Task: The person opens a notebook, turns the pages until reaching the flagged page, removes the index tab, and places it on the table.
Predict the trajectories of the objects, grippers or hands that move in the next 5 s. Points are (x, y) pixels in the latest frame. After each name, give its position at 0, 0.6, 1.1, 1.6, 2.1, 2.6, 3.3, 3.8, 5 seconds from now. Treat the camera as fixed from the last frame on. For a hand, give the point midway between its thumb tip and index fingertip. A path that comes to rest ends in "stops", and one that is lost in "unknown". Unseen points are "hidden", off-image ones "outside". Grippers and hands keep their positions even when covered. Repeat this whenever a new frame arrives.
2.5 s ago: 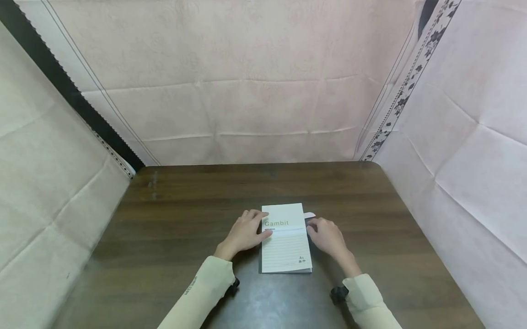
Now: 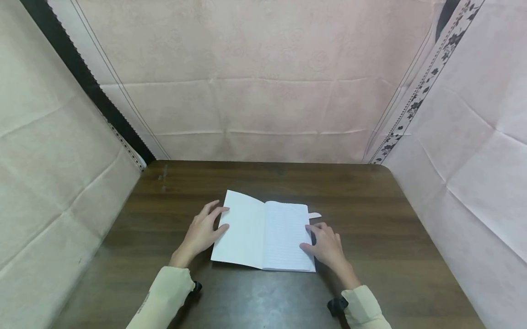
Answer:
left hand: (227, 218) (242, 235) (278, 251) (279, 246) (249, 231) (231, 240) (259, 247) (272, 249) (228, 239)

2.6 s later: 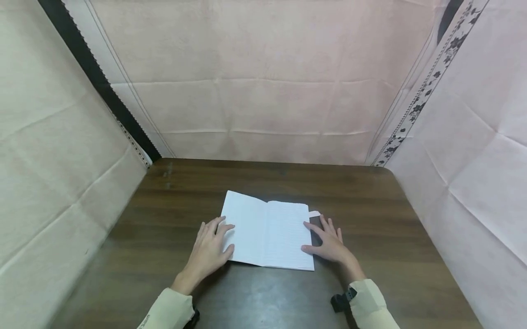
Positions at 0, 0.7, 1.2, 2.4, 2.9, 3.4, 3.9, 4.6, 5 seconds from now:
left hand: (231, 236) (259, 245) (271, 247) (229, 236) (248, 239) (270, 250) (257, 246) (232, 238) (232, 241)

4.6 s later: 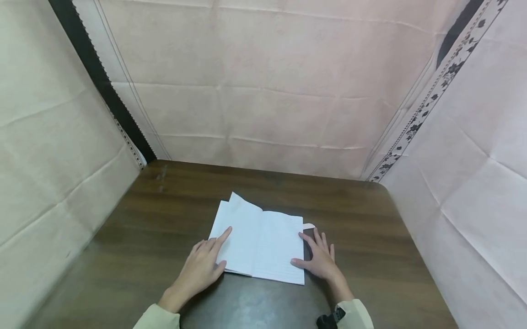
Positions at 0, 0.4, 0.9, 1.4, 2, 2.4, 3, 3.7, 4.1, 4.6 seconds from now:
left hand: (225, 245) (225, 248) (248, 258) (268, 262) (259, 258) (248, 254) (226, 255) (258, 262) (272, 263) (265, 264)

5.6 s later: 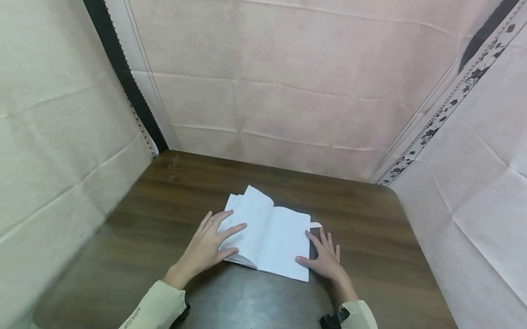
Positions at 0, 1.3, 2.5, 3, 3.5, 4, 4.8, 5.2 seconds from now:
pale pink index tab: (315, 225) (315, 225) (315, 225) (315, 225) (315, 225) (315, 225) (315, 225) (304, 194)
left hand: (240, 239) (277, 258) (240, 232) (238, 241) (263, 255) (279, 259) (272, 254) (266, 245)

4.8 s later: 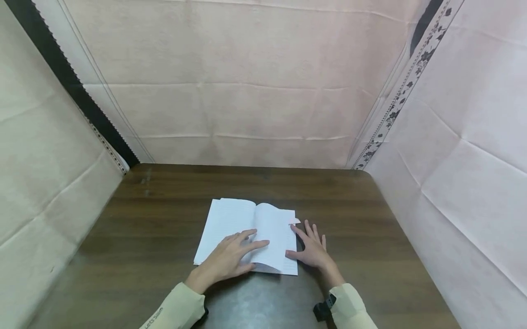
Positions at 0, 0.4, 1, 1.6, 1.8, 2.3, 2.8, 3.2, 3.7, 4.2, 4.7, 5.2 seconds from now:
pale pink index tab: (296, 220) (284, 190) (286, 210) (286, 210) (286, 210) (286, 210) (286, 210) (286, 210) (281, 204) (287, 204) (291, 208) (294, 219)
left hand: (260, 254) (253, 247) (272, 257) (271, 258) (267, 255) (252, 234) (224, 246) (229, 248) (256, 247) (257, 253) unknown
right hand: (286, 239) (286, 239) (289, 238) (295, 231) (294, 231) (289, 238) (288, 238) (288, 226) (281, 209) (285, 215) (296, 213) (301, 222)

